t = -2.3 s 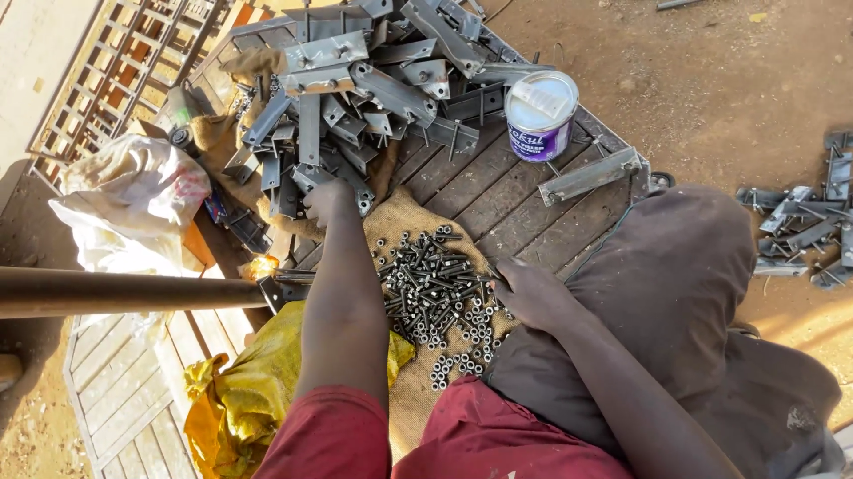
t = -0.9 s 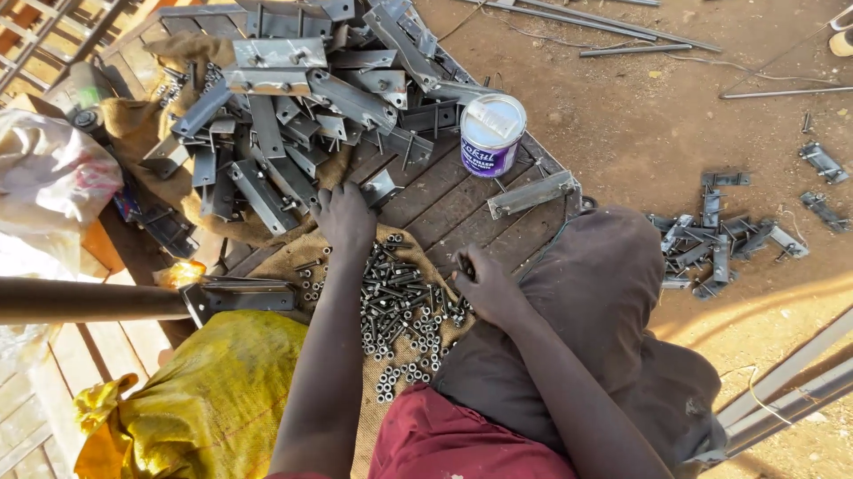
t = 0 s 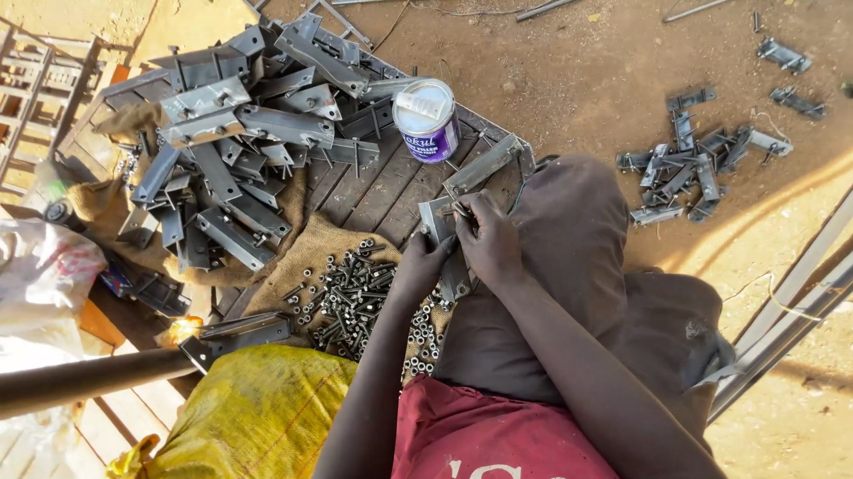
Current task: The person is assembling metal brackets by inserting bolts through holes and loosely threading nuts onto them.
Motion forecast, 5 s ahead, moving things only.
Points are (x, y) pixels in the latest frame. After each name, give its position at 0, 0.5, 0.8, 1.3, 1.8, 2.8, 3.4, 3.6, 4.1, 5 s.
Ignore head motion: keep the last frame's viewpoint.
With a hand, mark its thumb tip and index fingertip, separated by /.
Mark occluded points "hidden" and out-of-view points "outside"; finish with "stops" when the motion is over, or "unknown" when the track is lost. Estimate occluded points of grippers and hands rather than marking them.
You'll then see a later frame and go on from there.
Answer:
grey steel angle bracket with bolts: (445, 245) (451, 258) (442, 247) (398, 227) (413, 228) (418, 241) (411, 243) stops
left hand: (461, 238)/(439, 248) (468, 244)/(454, 256) (448, 230)/(441, 238) (395, 205)/(394, 222) (412, 210)/(409, 225) (372, 203)/(407, 215) (380, 205)/(395, 217) (384, 214)/(395, 222) (414, 203)/(403, 220) (401, 197)/(397, 210)
right hand: (459, 212)/(458, 205) (446, 228)/(438, 202) (461, 218)/(466, 211) (438, 254)/(442, 246) (439, 255)/(445, 238) (431, 249)/(450, 264) (485, 230)/(484, 209) (474, 217)/(464, 208) (480, 203)/(467, 212) (439, 249)/(434, 252)

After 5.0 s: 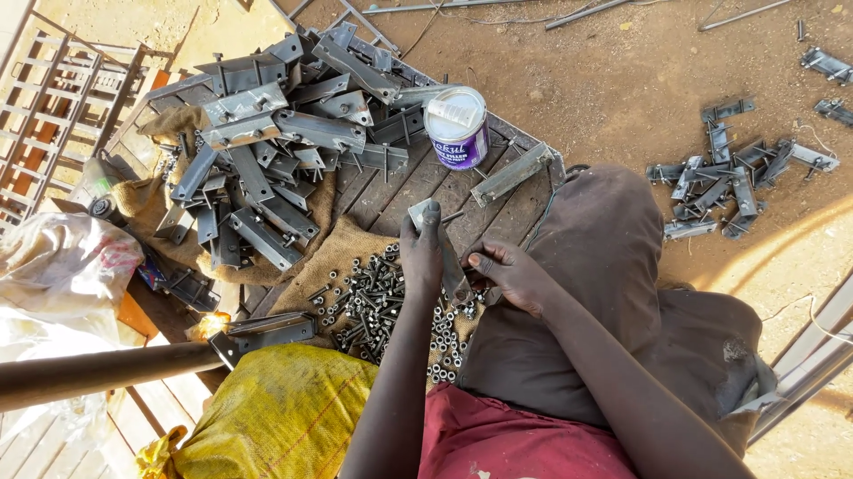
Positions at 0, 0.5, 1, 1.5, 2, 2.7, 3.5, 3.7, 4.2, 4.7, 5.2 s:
grey steel angle bracket with bolts: (444, 254) (439, 263) (443, 272) (430, 299) (417, 307) (427, 290) (439, 274) (443, 273) (452, 251) (461, 247) (460, 247)
small steel hex nut: hidden hidden (470, 226) (434, 249) (423, 258) (436, 242) (455, 224) (458, 222) (469, 207) (475, 203) hidden
left hand: (436, 205)/(431, 217) (426, 212)/(439, 233) (430, 228)/(448, 241) (403, 260)/(427, 267) (389, 271)/(412, 275) (397, 253)/(424, 258) (417, 227)/(437, 240) (421, 225)/(441, 241) (435, 208)/(450, 218) stops
right hand: (469, 258)/(464, 260) (480, 247)/(473, 243) (471, 229)/(472, 216) (436, 260)/(432, 243) (422, 249)/(422, 261) (433, 253)/(426, 240) (450, 236)/(451, 223) (451, 234)/(452, 218) (461, 215)/(465, 198) (470, 208)/(474, 192) (486, 192)/(479, 182)

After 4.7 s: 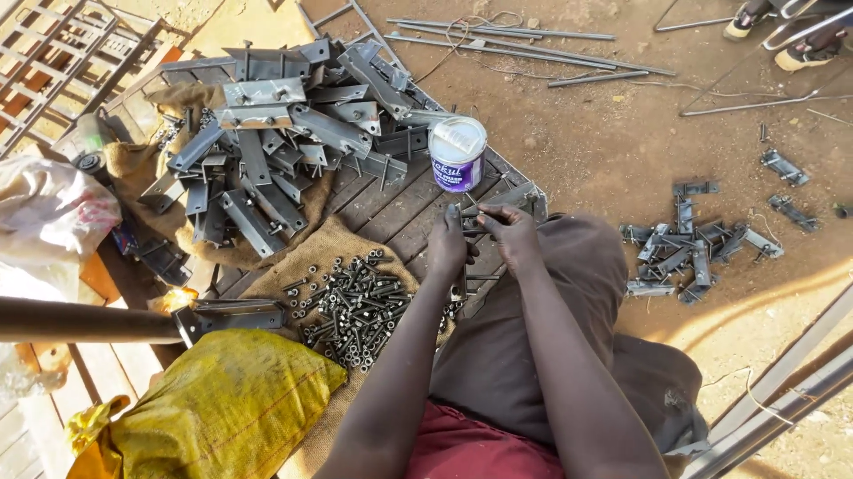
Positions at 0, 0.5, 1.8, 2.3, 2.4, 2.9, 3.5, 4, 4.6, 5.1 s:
grey steel angle bracket with bolts: (460, 253) (459, 253) (454, 255) (413, 243) (394, 244) (386, 251) (415, 259) (443, 264) (406, 243) (405, 267)
left hand: (449, 210)/(461, 222) (446, 212)/(457, 224) (446, 210)/(454, 225) (391, 205)/(405, 217) (370, 208)/(386, 219) (363, 214)/(372, 227) (405, 217)/(386, 219) (454, 260)/(445, 250) (390, 212)/(402, 231) (386, 224)/(393, 248)
right hand: (474, 218)/(480, 204) (492, 206)/(486, 196) (480, 227)/(475, 213) (460, 247)/(475, 252) (455, 260)/(464, 262) (446, 296)/(450, 288) (438, 275)/(438, 268) (453, 239)/(452, 234) (464, 286)/(465, 295) (455, 292)/(457, 301)

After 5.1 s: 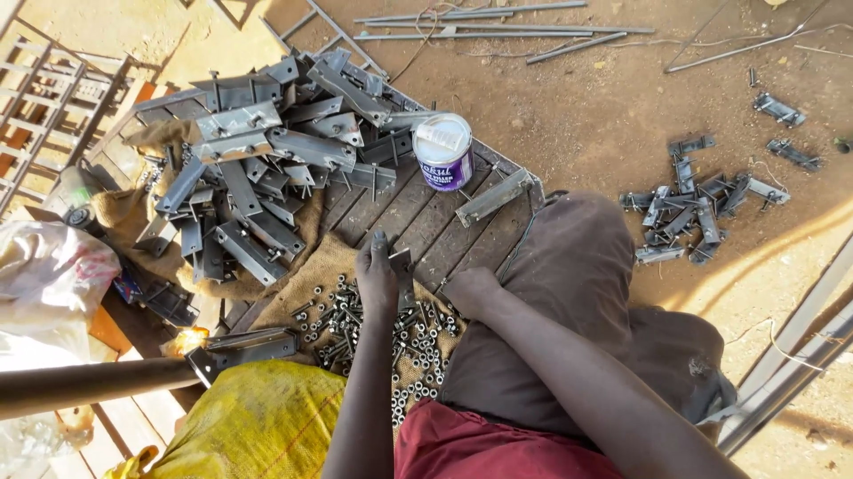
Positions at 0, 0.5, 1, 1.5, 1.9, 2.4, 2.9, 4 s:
grey steel angle bracket with bolts: (401, 277) (401, 283) (403, 281) (416, 279) (427, 278) (437, 272) (438, 271) (449, 271)
left hand: (376, 237)/(386, 259) (383, 246)/(395, 244) (400, 239)/(405, 271) (414, 251)/(417, 278) (425, 259)/(430, 283) (427, 250)/(436, 273) (430, 247)/(436, 275) (439, 249)/(444, 268)
right hand: (458, 290)/(462, 299) (448, 287)/(451, 297) (451, 281)/(450, 288) (446, 277)/(445, 260) (445, 258)/(442, 254) (443, 261)/(449, 253) (445, 255)/(443, 254) (452, 239)/(455, 270)

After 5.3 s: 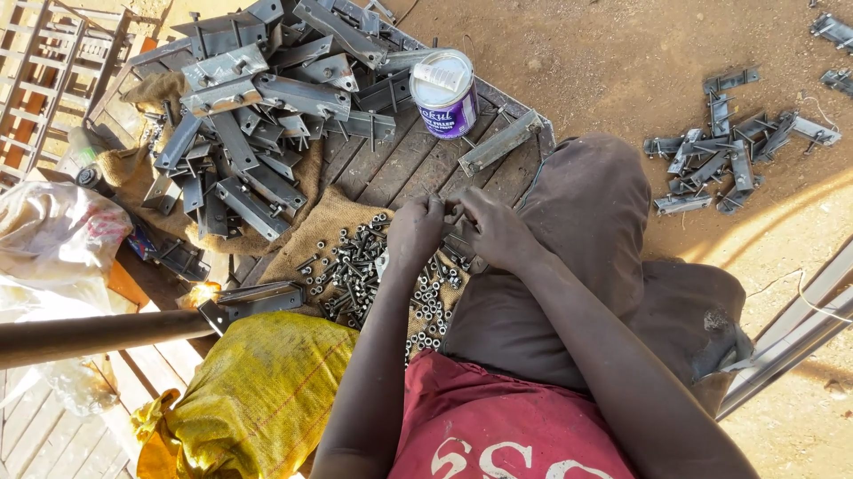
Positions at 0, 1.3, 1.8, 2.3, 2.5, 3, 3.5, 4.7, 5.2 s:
grey steel angle bracket with bolts: (450, 233) (456, 233) (456, 234) (433, 228) (429, 199) (580, 162) (815, 119) (782, 138) (782, 138)
grey steel angle bracket with bolts: (500, 142) (500, 142) (500, 142) hidden hidden hidden hidden (519, 143) (521, 160)
purple and white tin can: (444, 93) (444, 93) (444, 93) (444, 93) (444, 93) (444, 93) (444, 93) (444, 93) (456, 107)
left hand: (438, 200)/(444, 219) (442, 202)/(449, 219) (447, 205)/(455, 224) (415, 176)/(435, 191) (382, 159)/(395, 168) (442, 203)/(452, 214) (470, 230)/(477, 236) (503, 159)/(498, 143) (506, 184)/(498, 162)
right hand: (461, 226)/(454, 202) (465, 225)/(459, 203) (466, 230)/(465, 212) (455, 227)/(461, 221) (453, 236)/(465, 226) (592, 137)/(606, 147) outside (520, 178)/(514, 169) (527, 174)/(520, 168)

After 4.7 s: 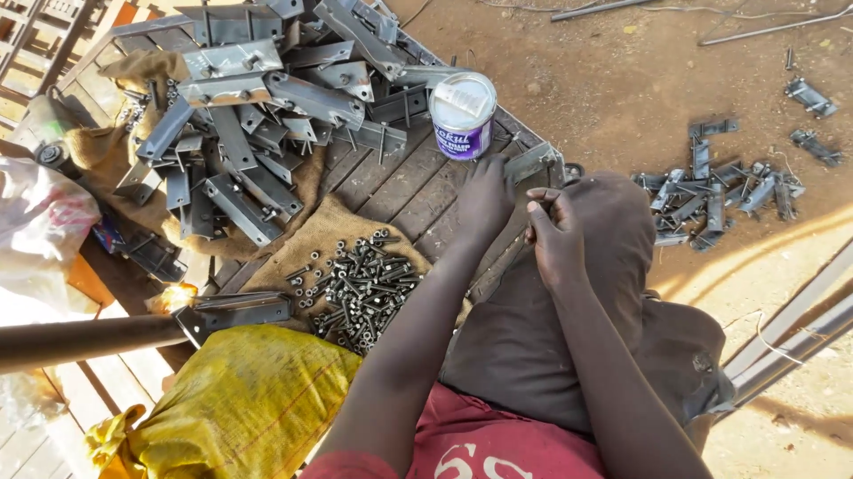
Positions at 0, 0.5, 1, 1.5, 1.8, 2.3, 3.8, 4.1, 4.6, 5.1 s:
grey steel angle bracket with bolts: (525, 165) (527, 181) (491, 169) (507, 190) (496, 199) (469, 224) (439, 231) (436, 231) (441, 238) (430, 231)
purple and white tin can: (462, 116) (476, 127) (474, 135) (471, 142) stops
left hand: (510, 181)/(505, 163) (507, 204)/(501, 181) (484, 188)/(482, 176) (488, 199)/(495, 200) (498, 210)/(490, 208) (440, 190)/(468, 203) (434, 202)/(436, 231) (432, 202)/(423, 228) (436, 209)/(428, 236) (423, 203)/(425, 231)
right hand: (531, 205)/(526, 196) (538, 201)/(531, 194) (538, 200)/(532, 193) (533, 199)/(527, 192) (532, 199)/(528, 192) (534, 214)/(531, 188) (460, 206)/(464, 193) (458, 209)/(461, 198) (463, 195)/(456, 222) (472, 224)/(452, 204)

